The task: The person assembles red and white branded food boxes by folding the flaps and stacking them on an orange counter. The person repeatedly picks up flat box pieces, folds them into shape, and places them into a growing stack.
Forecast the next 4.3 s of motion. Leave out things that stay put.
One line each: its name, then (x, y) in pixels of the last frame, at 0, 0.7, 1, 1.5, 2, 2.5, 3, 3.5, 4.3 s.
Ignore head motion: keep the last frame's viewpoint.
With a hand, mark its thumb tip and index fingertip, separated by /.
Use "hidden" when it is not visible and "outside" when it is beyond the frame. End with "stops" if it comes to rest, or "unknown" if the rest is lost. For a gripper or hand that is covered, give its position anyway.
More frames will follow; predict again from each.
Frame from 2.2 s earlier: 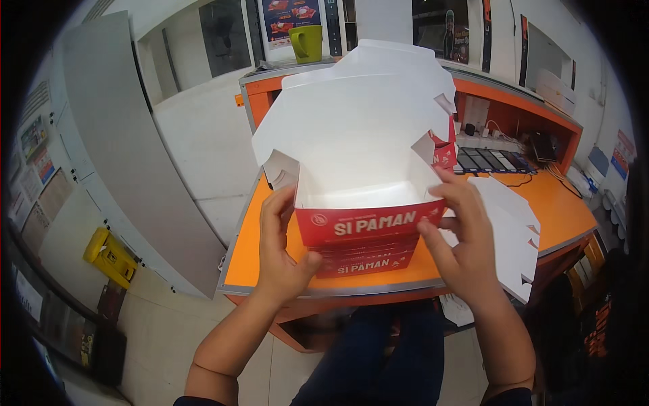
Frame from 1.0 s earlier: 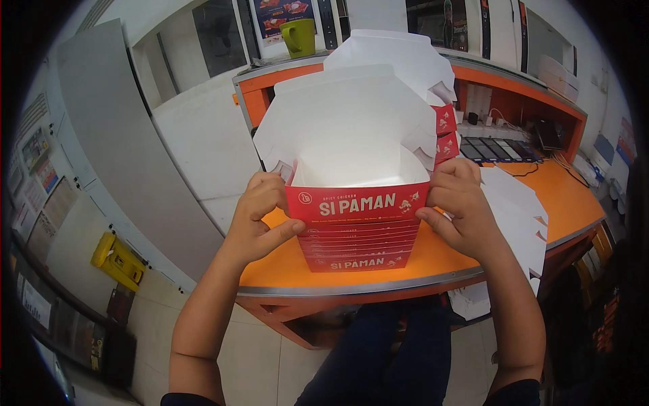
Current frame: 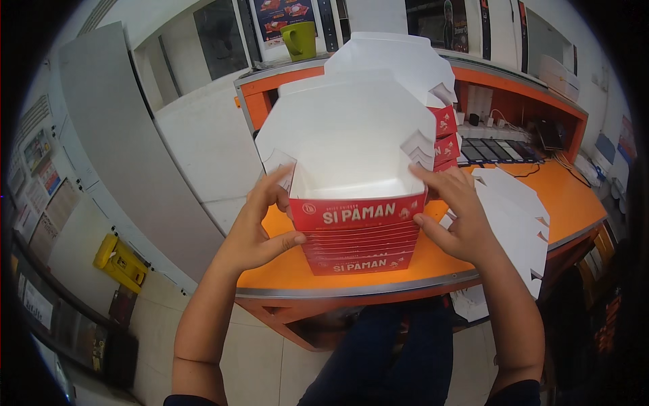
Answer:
stack of nested red and white food boxes: (361, 248) (362, 236) (362, 236) (363, 232) (362, 231) (362, 229) (362, 244) (365, 243) (377, 250)
red and white SI PAMAN box: (400, 63) (400, 63) (400, 63) (400, 63) (387, 70) (386, 23) (327, 149) (346, 151) (349, 154)
left hand: (310, 235)/(301, 203) (286, 191)/(316, 185) (295, 206)/(311, 206) (300, 211)/(317, 197) (299, 212)/(308, 205) (314, 215)/(314, 203) (314, 226)/(293, 183) (310, 213)/(305, 191) (329, 227)/(311, 215)
right hand: (416, 217)/(417, 184) (426, 173)/(401, 169) (423, 189)/(403, 180) (428, 190)/(410, 175) (441, 109)/(435, 99) (444, 60)/(441, 57) (418, 196)/(428, 159) (430, 202)/(430, 185) (445, 200)/(438, 184)

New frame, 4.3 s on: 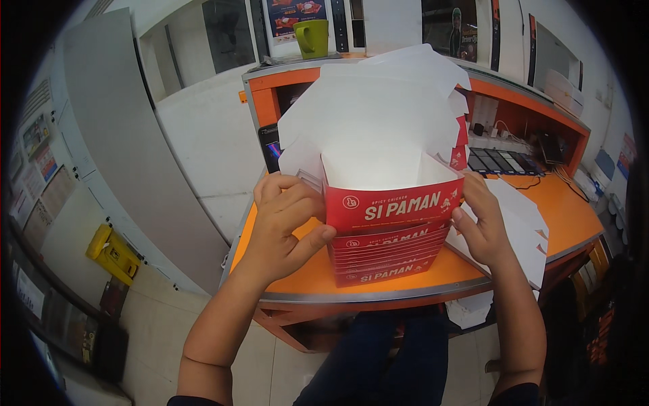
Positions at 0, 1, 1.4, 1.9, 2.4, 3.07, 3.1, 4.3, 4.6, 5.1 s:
stack of nested red and white food boxes: (385, 258) (389, 261) (390, 261) (391, 256) (392, 256) (383, 240) (383, 238) stops
red and white SI PAMAN box: (379, 162) (381, 166) (381, 167) (381, 163) (382, 168) (383, 166) (382, 165) (372, 176) (374, 175) (371, 187)
red and white SI PAMAN box: (431, 64) (431, 64) (431, 64) (431, 64) (431, 64) (431, 64) (431, 64) (431, 64) (420, 74) (411, 83)
left hand: (338, 233)/(319, 220) (345, 245)/(322, 235) (345, 245)/(320, 237) (347, 237)/(322, 236) (344, 239)/(329, 234) (326, 194)/(344, 180) (323, 193)/(341, 185) (309, 207)/(320, 196) (308, 205)/(319, 194) (313, 210)/(311, 172)
right hand: (454, 211)/(447, 194) (454, 209)/(464, 211) (449, 208)/(461, 212) (447, 208)/(460, 209) (450, 205)/(456, 195) (463, 165)/(427, 157) (458, 167)/(424, 160) (472, 146)/(474, 123) (463, 121)/(466, 112) (499, 141)/(500, 136)

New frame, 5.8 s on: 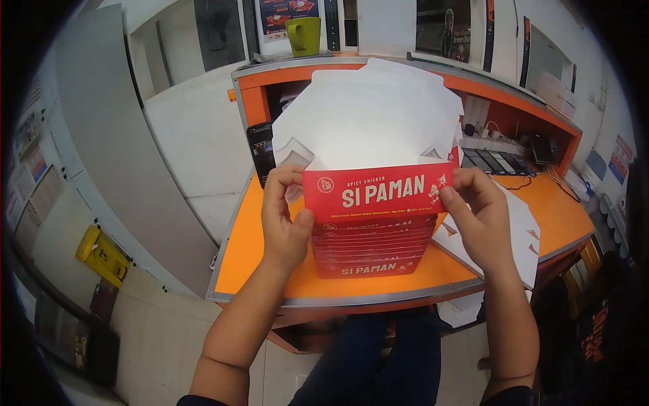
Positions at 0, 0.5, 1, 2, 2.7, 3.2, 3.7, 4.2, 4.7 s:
stack of nested red and white food boxes: (370, 249) (370, 249) (373, 245) (372, 245) (372, 244) (370, 244) (369, 237) stops
red and white SI PAMAN box: (373, 154) (378, 157) (378, 157) (374, 157) (374, 155) (371, 159) (367, 163) (367, 164) (363, 168)
left hand: (308, 211)/(305, 183) (319, 207)/(305, 202) (322, 211)/(308, 207) (325, 214)/(298, 213) (331, 212)/(307, 176) (326, 222)/(320, 186) (312, 186)/(316, 198) (312, 196)/(316, 191) (310, 196)/(314, 180)
right hand: (442, 192)/(443, 186) (440, 211)/(450, 203) (438, 204)/(440, 193) (431, 205)/(448, 206) (429, 198)/(444, 165) (427, 209)/(423, 179) (432, 168)/(407, 168) (425, 177)/(406, 170) (446, 166)/(440, 145)

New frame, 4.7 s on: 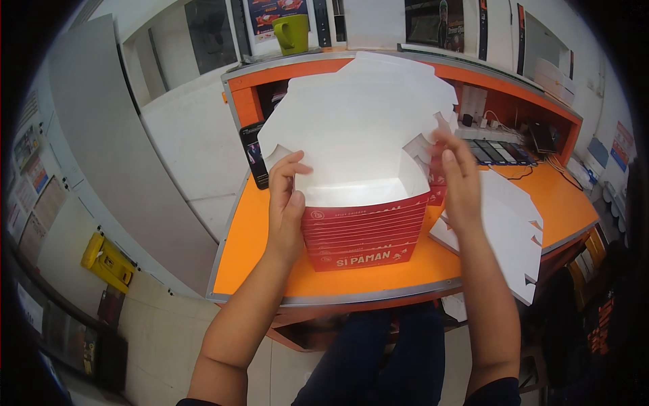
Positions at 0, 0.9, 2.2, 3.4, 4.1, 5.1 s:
stack of nested red and white food boxes: (360, 228) (320, 231) (362, 245) (362, 245) (364, 247) (362, 232)
red and white SI PAMAN box: (353, 162) (312, 164) hidden hidden hidden hidden
red and white SI PAMAN box: (411, 78) (391, 74) (328, 147) (343, 150) (349, 158) (355, 154)
left hand: (300, 193)/(305, 176) (239, 185)/(247, 198) (282, 209)/(295, 172) (310, 211)/(282, 213) (315, 227)/(304, 192) (289, 183)/(307, 177)
right hand: (441, 157)/(434, 135) (427, 102)/(425, 98) (437, 179)/(441, 157) (427, 196)/(443, 197) (428, 198)/(425, 169) (432, 181)/(409, 174)

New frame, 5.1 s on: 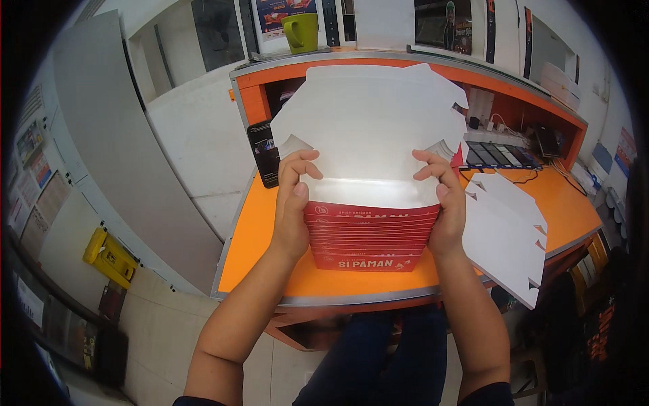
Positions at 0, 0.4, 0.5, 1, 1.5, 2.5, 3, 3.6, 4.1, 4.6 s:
stack of nested red and white food boxes: (369, 233) (367, 230) (365, 232) (334, 230) (360, 238) (360, 247) (360, 247) (360, 247) (368, 239) (362, 232)
red and white SI PAMAN box: (369, 157) (365, 157) (362, 158) (328, 160) (356, 168) hidden hidden hidden hidden hidden
red and white SI PAMAN box: (449, 97) (449, 97) (449, 97) (432, 123) (459, 68) (362, 148) (358, 144) (352, 149) stops
left hand: (298, 183)/(315, 177) (296, 187)/(311, 178) (295, 189)/(308, 180) (258, 190)/(266, 192) (287, 198)/(303, 171) (306, 201)/(290, 193) (304, 203)/(280, 203) (303, 203)/(299, 165) (266, 189)/(277, 147) (262, 171)/(282, 179)
right hand: (439, 184)/(417, 177) (438, 174)/(411, 162) (440, 172)/(414, 155) (454, 150)/(459, 138) (524, 131)/(529, 122) (428, 213)/(439, 194) (427, 212)/(443, 206) (428, 206)/(433, 167) (407, 175)/(412, 152) (405, 156)/(398, 163)

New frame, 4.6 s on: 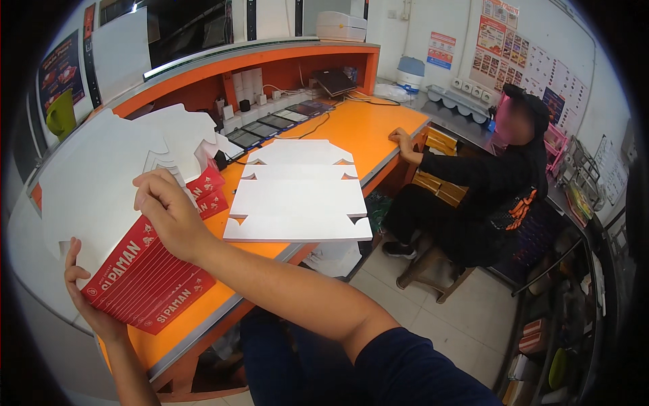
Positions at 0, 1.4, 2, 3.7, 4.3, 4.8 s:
stack of nested red and white food boxes: (155, 284) (142, 287) (150, 278) (143, 301) (176, 285) (176, 285)
red and white SI PAMAN box: (110, 218) (104, 224) (109, 216) (106, 240) hidden hidden
red and white SI PAMAN box: (188, 147) (188, 147) (188, 147) (195, 42) (110, 193) (121, 193)
left hand: (69, 280)/(86, 276) (75, 300)/(77, 243) (100, 304)/(91, 251) (88, 307)/(89, 294) (110, 260)/(97, 237) (111, 263)/(101, 246)
right hand: (142, 198)/(142, 207) (170, 204)/(151, 180) (177, 195)/(168, 194) (235, 81)/(233, 72) (178, 197)/(164, 143) (205, 201)/(209, 184)

